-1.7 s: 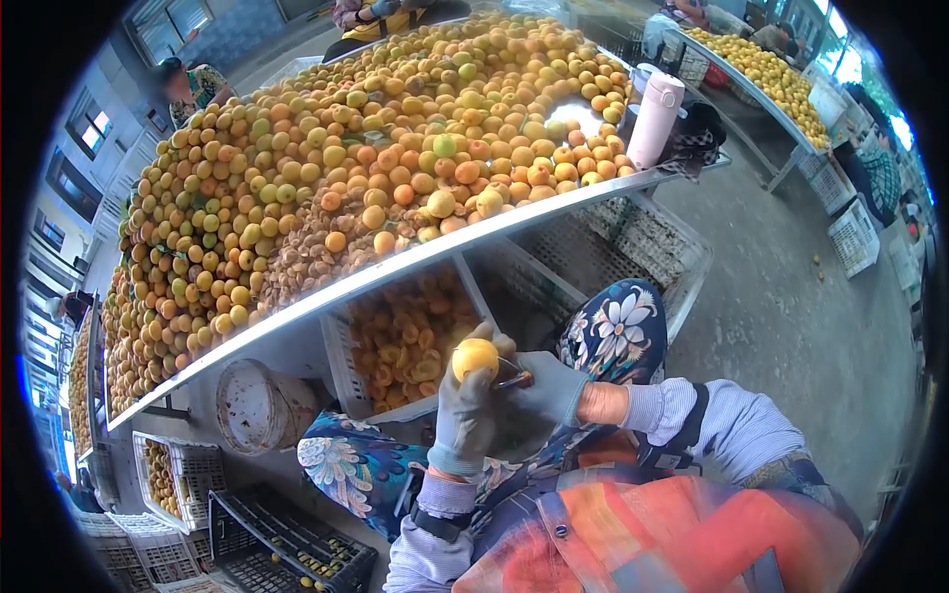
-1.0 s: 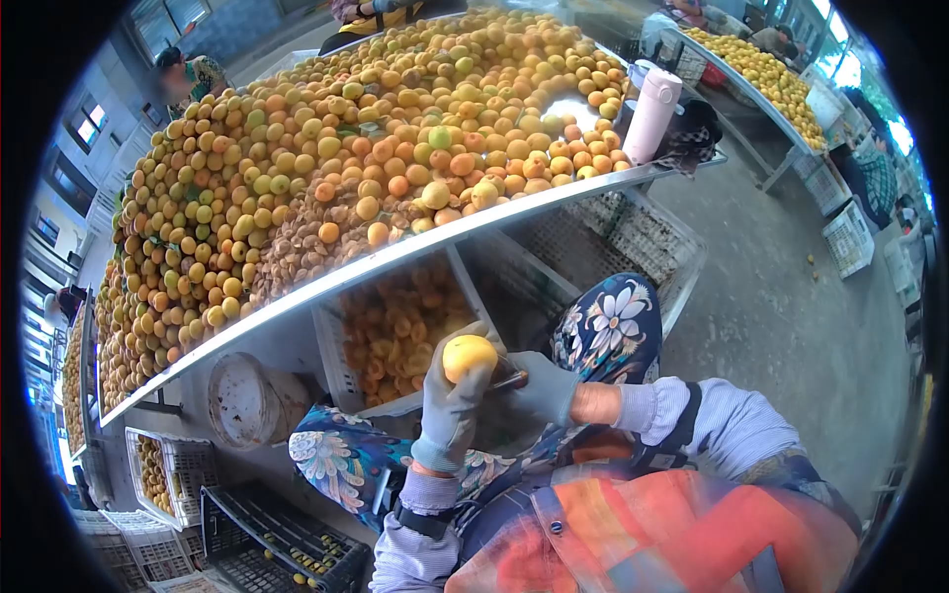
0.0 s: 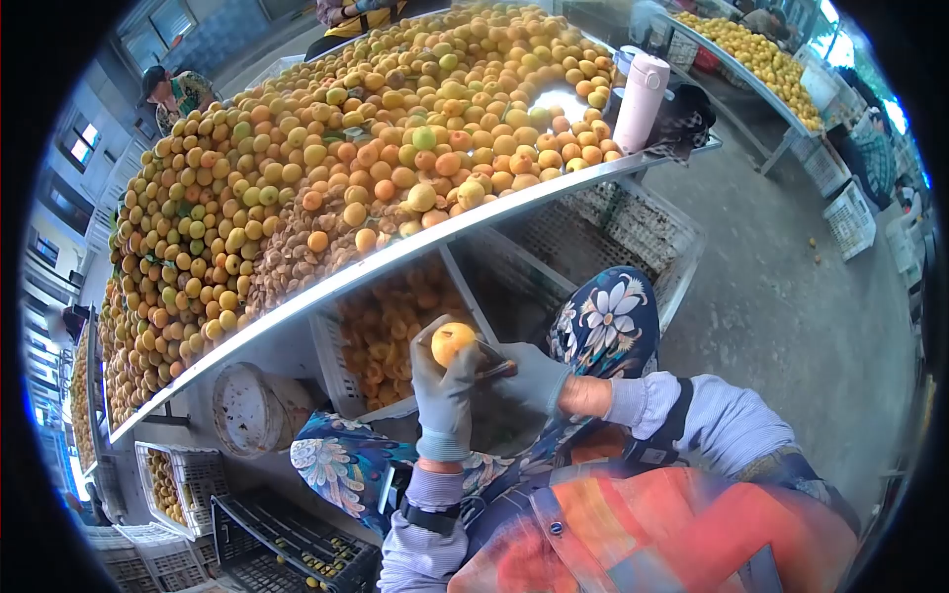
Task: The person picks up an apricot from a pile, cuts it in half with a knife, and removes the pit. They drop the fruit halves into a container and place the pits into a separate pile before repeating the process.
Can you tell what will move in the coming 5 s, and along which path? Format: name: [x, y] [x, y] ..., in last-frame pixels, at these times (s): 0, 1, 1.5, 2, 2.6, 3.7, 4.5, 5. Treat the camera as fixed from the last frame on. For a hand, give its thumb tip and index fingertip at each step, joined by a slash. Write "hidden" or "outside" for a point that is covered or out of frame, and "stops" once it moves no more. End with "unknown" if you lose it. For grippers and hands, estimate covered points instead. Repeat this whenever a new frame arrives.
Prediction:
curved knife with red handle: [497, 369] [519, 311] [470, 303] [453, 275] [455, 304] [474, 289] [470, 293] [514, 282]
yellow-orange apricot: [452, 344] [434, 344] [438, 333] [410, 352] [430, 331] [475, 383] [495, 388] [501, 389]
left hand: [473, 349]/[449, 324] [456, 342]/[426, 317] [455, 325]/[438, 310] [381, 341]/[417, 327] [433, 342]/[397, 320] [490, 395]/[477, 364] [508, 395]/[495, 371] [513, 393]/[502, 368]
right hand: [482, 382]/[472, 370] [491, 325]/[487, 326] [437, 299]/[442, 313] [421, 288]/[421, 307] [426, 301]/[424, 314] [434, 306]/[416, 309] [444, 319]/[432, 320] [475, 295]/[470, 298]

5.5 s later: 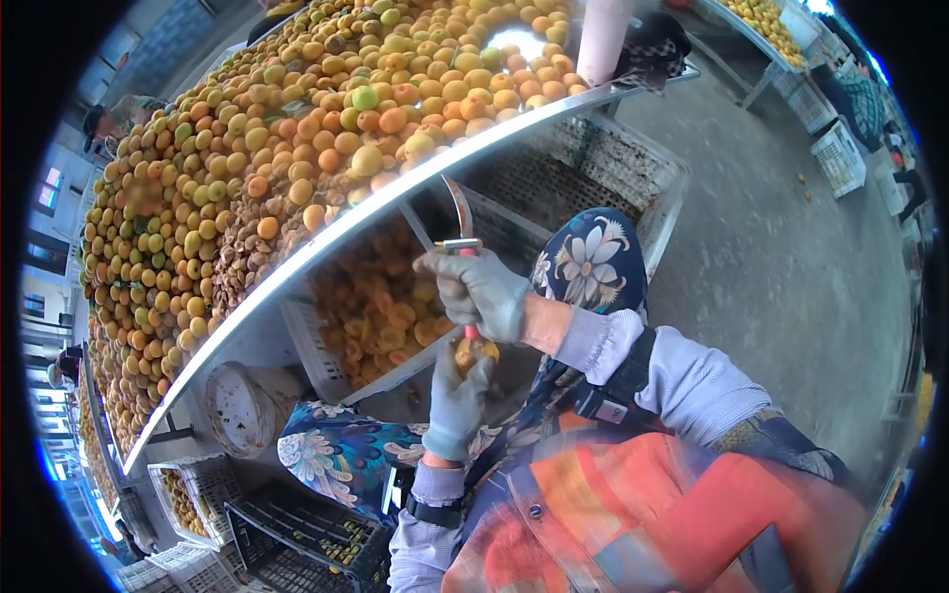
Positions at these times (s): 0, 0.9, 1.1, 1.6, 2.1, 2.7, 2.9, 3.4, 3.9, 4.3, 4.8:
curved knife with red handle: [466, 248] [540, 157] [537, 160] [543, 162] [546, 162] [561, 159] [559, 162] [562, 159] [528, 166] [503, 190] [461, 290]
yellow-orange apricot: [474, 353] [327, 175] [318, 196] [316, 244] hidden hidden hidden hidden hidden hidden hidden
yellow apricot: hidden [459, 99] [459, 99] [459, 99] [459, 99] [459, 99] [457, 104] [442, 100] [380, 200] [355, 188] [398, 307]
left hand: [487, 358]/[471, 328] [298, 163]/[328, 164] [284, 176]/[328, 176] [292, 215]/[312, 207] [336, 237]/[327, 220] [485, 79]/[487, 55] [487, 87]/[485, 67] [477, 82]/[474, 59] [415, 178]/[396, 150] [390, 163]/[359, 147] [378, 318]/[377, 281]
right hand: [429, 259]/[420, 269] [514, 151]/[502, 154] [513, 153]/[502, 159] [514, 155]/[500, 159] [519, 156]/[499, 163] [534, 150]/[515, 157] [530, 152]/[510, 157] [533, 149]/[520, 163] [501, 168]/[481, 175] [472, 203]/[467, 208] [448, 311]/[445, 313]

